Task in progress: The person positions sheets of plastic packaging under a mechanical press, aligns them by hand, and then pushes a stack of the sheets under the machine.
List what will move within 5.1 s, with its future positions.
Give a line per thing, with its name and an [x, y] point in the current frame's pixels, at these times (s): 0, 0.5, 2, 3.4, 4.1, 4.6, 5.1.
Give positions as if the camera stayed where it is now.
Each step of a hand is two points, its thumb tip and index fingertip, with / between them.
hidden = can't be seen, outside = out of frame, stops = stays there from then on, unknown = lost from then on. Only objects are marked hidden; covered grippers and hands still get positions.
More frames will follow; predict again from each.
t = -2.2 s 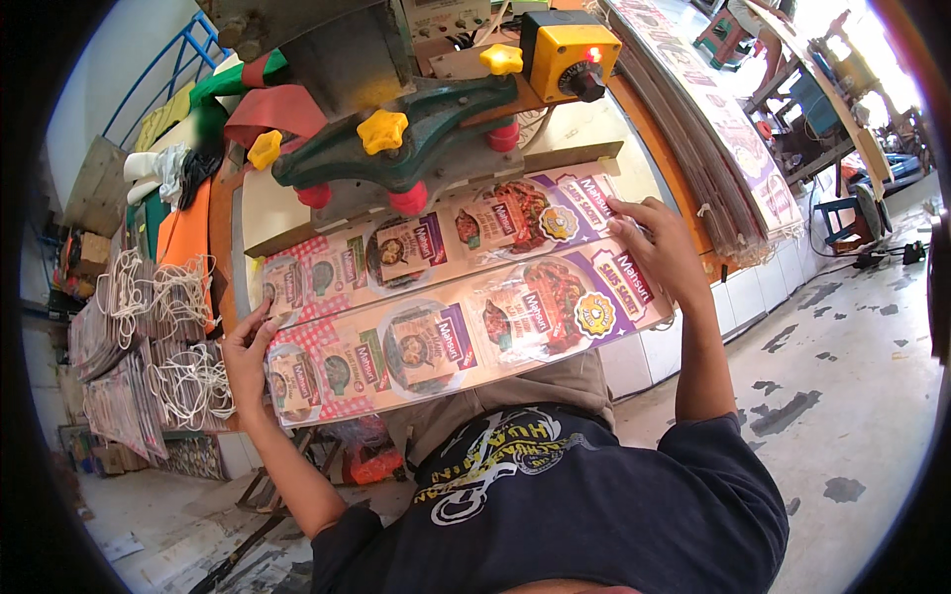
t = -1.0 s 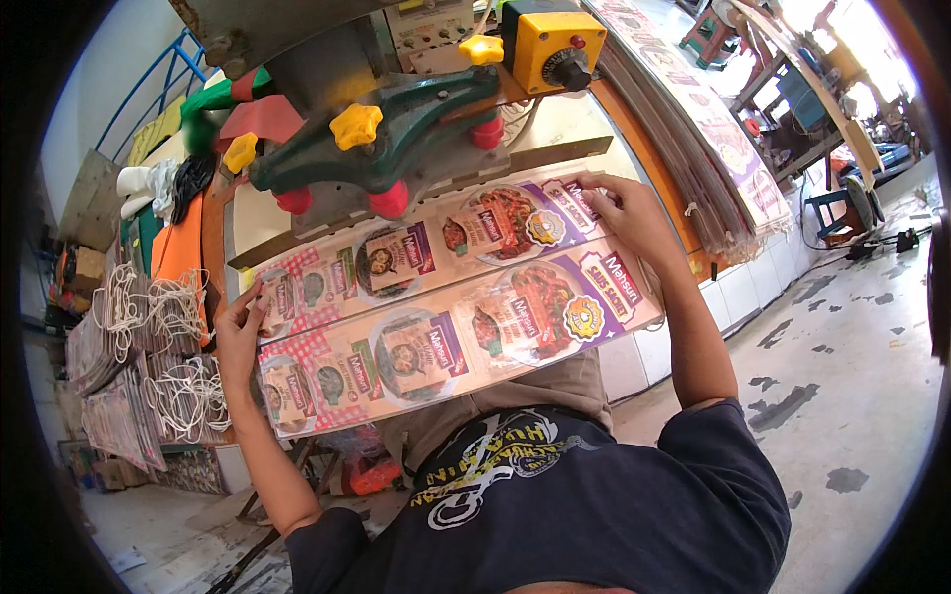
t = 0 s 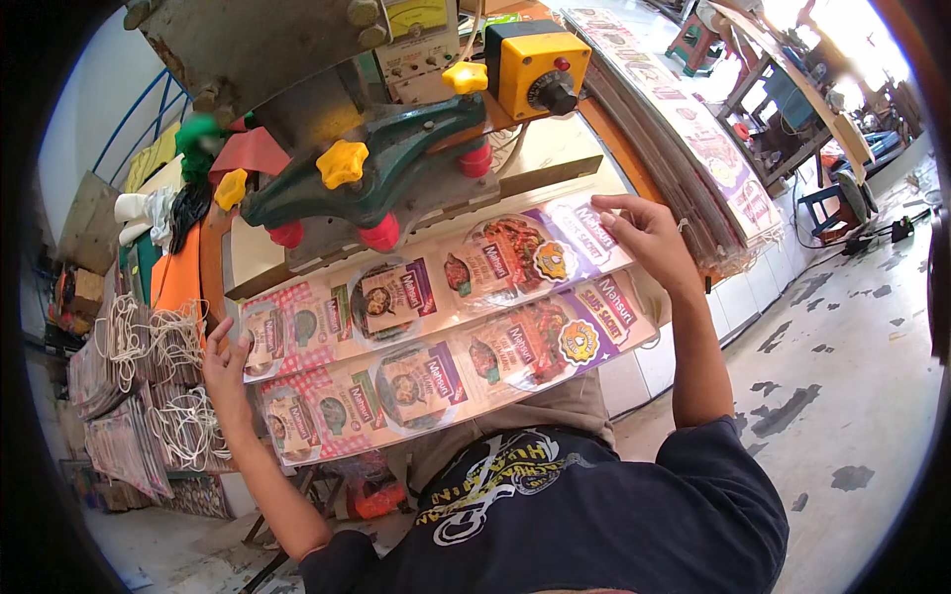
printed plastic packaging sheet: [434, 284] [443, 326] [434, 380] [388, 373] [427, 376] [435, 354] [439, 350]
thin clear plastic trim strip: hidden hidden hidden [238, 318] [650, 141] [650, 154] hidden
left hand: [241, 337]/[232, 320] [233, 403]/[230, 371] [290, 421]/[278, 368] [273, 429]/[264, 384] [221, 462]/[199, 422] [212, 451]/[192, 418] [212, 448]/[194, 411]
right hand: [608, 221]/[598, 201] [678, 242]/[690, 184] [242, 367]/[217, 346] [212, 225]/[203, 223] [774, 56]/[784, 58] [730, 88]/[725, 95] [485, 299]/[458, 271]

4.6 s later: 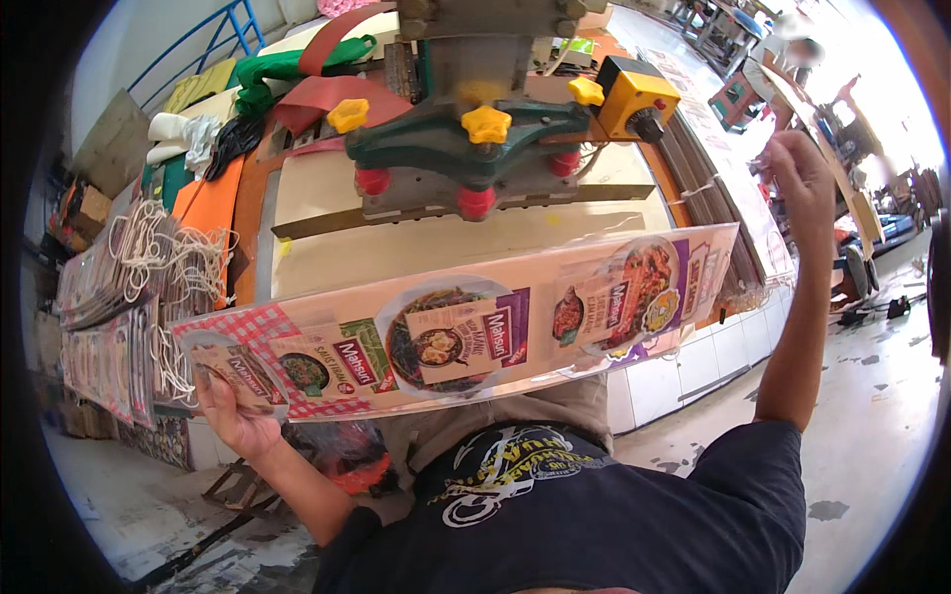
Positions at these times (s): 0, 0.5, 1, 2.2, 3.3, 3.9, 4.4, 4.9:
printed plastic packaging sheet: [475, 330] [479, 327] [481, 326] [441, 362] [486, 349] [445, 348] [431, 320] [479, 383]
thin clear plastic trim strip: [698, 189] hidden hidden [759, 268] hidden hidden hidden hidden
left hand: [216, 386]/[201, 347] [219, 382]/[205, 340] [226, 383]/[211, 336] [184, 388]/[159, 366] [167, 385]/[164, 364] [173, 382]/[172, 355] [183, 366]/[184, 342] [200, 404]/[199, 374]
right hand: [774, 147]/[768, 152] [588, 263]/[571, 235] [597, 229]/[607, 218] [866, 230]/[868, 239] [744, 275]/[744, 284] [808, 263]/[810, 279] [750, 334]/[746, 323] [689, 344]/[662, 343]

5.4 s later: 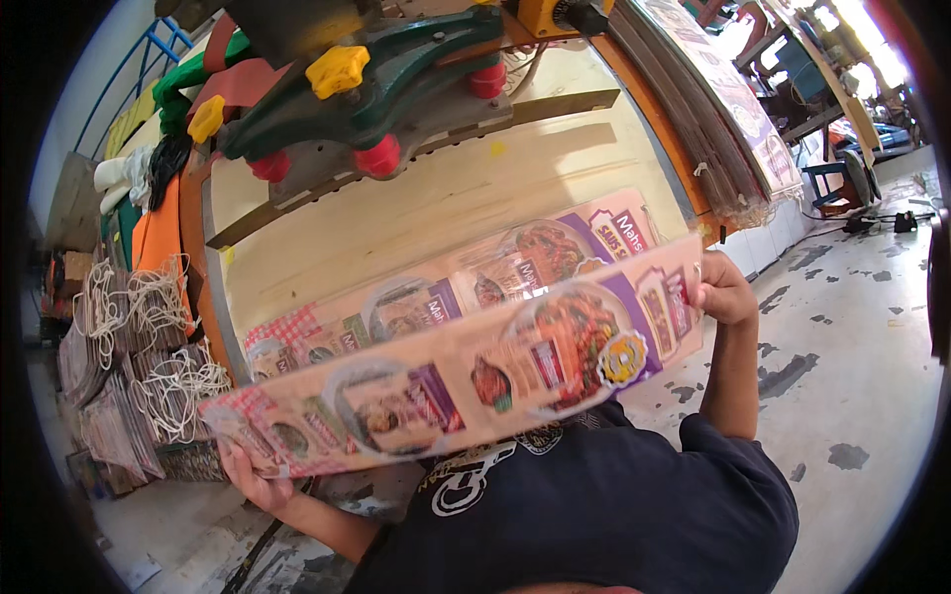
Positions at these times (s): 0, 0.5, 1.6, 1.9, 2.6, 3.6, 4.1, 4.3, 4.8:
printed plastic packaging sheet: [464, 380] [448, 313] [474, 299] [471, 309] hidden hidden hidden hidden hidden
stack of printed packaging sheets: [450, 301] [450, 301] [496, 307] [494, 317] [470, 238] [477, 199] [484, 218] [485, 219] [520, 301]
left hand: [233, 449]/[220, 418] [246, 385]/[227, 367] [257, 381]/[258, 377] [254, 380]/[245, 365] [236, 360]/[211, 335] [182, 363]/[195, 317] [184, 353]/[220, 337] [186, 355]/[224, 348] [187, 378]/[225, 365]
right hand: [695, 296]/[668, 291] [651, 229]/[653, 228] [652, 232]/[656, 233] [653, 241]/[639, 246] [664, 201]/[653, 165] [692, 158]/[648, 145] [685, 155]/[643, 163] [692, 156]/[642, 169] [701, 168]/[658, 194]

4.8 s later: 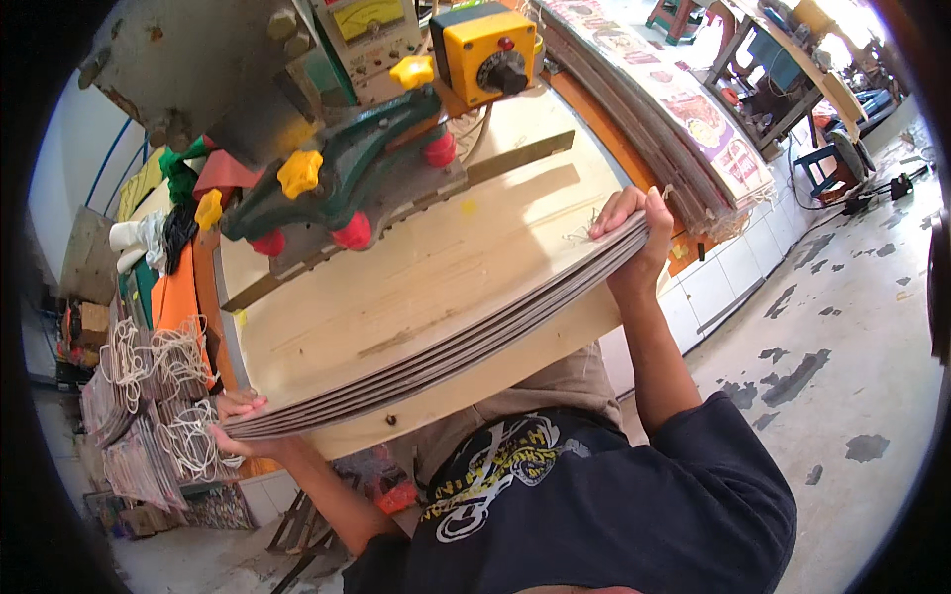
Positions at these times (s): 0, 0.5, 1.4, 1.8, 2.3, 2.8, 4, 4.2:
stack of printed packaging sheets: [461, 350] [461, 386] [421, 291] [417, 280] [410, 289] [417, 286] [398, 301] [383, 306]
left hand: [209, 425]/[244, 415] [208, 414]/[245, 411] [206, 397]/[231, 387] [201, 392]/[225, 377] [202, 394]/[222, 376] [203, 395]/[227, 383] [205, 398]/[233, 388] [209, 392]/[238, 382]
right hand: [655, 193]/[617, 227] [637, 185]/[609, 225] [653, 174]/[591, 176] [640, 176]/[582, 177] [635, 179]/[593, 188] [631, 191]/[591, 189] [626, 181]/[594, 194] [649, 178]/[608, 189]

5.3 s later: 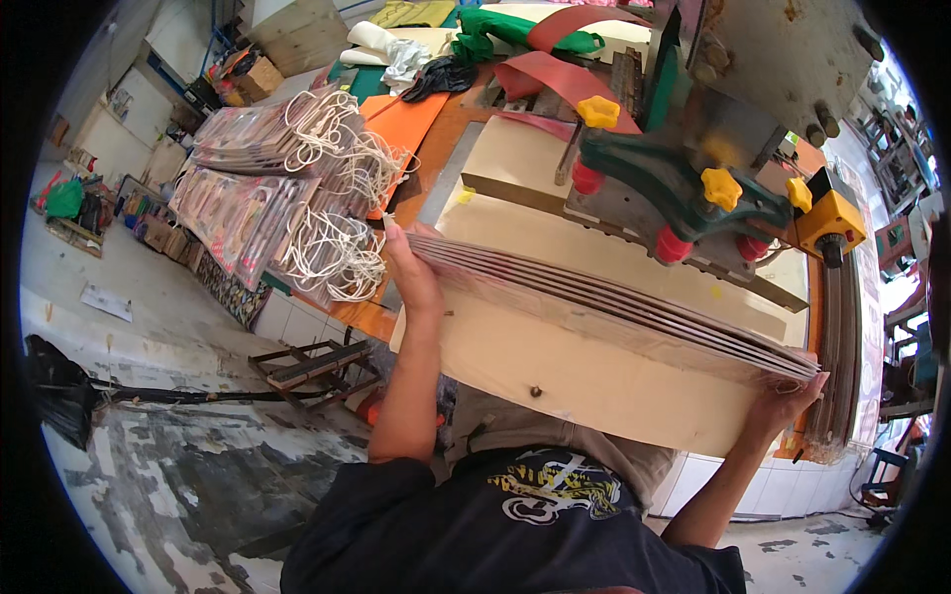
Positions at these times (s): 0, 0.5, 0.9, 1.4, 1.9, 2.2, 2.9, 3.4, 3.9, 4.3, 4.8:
stack of printed packaging sheets: [621, 306] [622, 306] [621, 307] [619, 306] [624, 302] [628, 307] [656, 315] [640, 313] [636, 311] [631, 310] [627, 310]
left hand: [382, 225]/[427, 248] [384, 227]/[425, 245] [380, 227]/[423, 245] [387, 225]/[426, 248] [390, 223]/[427, 244] [379, 224]/[414, 242] [374, 215]/[410, 239] [377, 220]/[409, 227] [376, 218]/[414, 240] [380, 220]/[411, 247] [382, 221]/[418, 247]
right hand: [821, 373]/[795, 362] [821, 374]/[797, 359] [821, 373]/[794, 359] [820, 373]/[796, 357] [822, 378]/[806, 352] [823, 375]/[804, 343] [799, 386]/[827, 368] [705, 378]/[724, 350] [683, 358]/[696, 338] [664, 332]/[667, 319] [665, 340]/[668, 324]

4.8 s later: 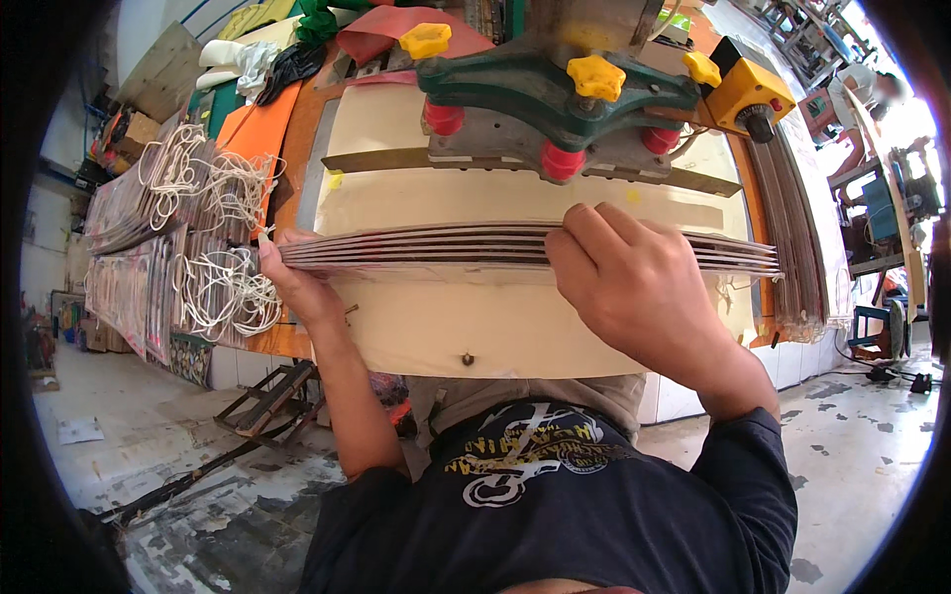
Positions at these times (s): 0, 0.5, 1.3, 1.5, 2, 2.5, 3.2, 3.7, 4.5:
right hand: [583, 269]/[580, 251] [585, 268]/[582, 256] [577, 257]/[577, 243] [571, 255]/[577, 245] [562, 258]/[572, 245] [554, 259]/[570, 251] [547, 263]/[565, 247] [548, 262]/[563, 246] [544, 269]/[562, 249]

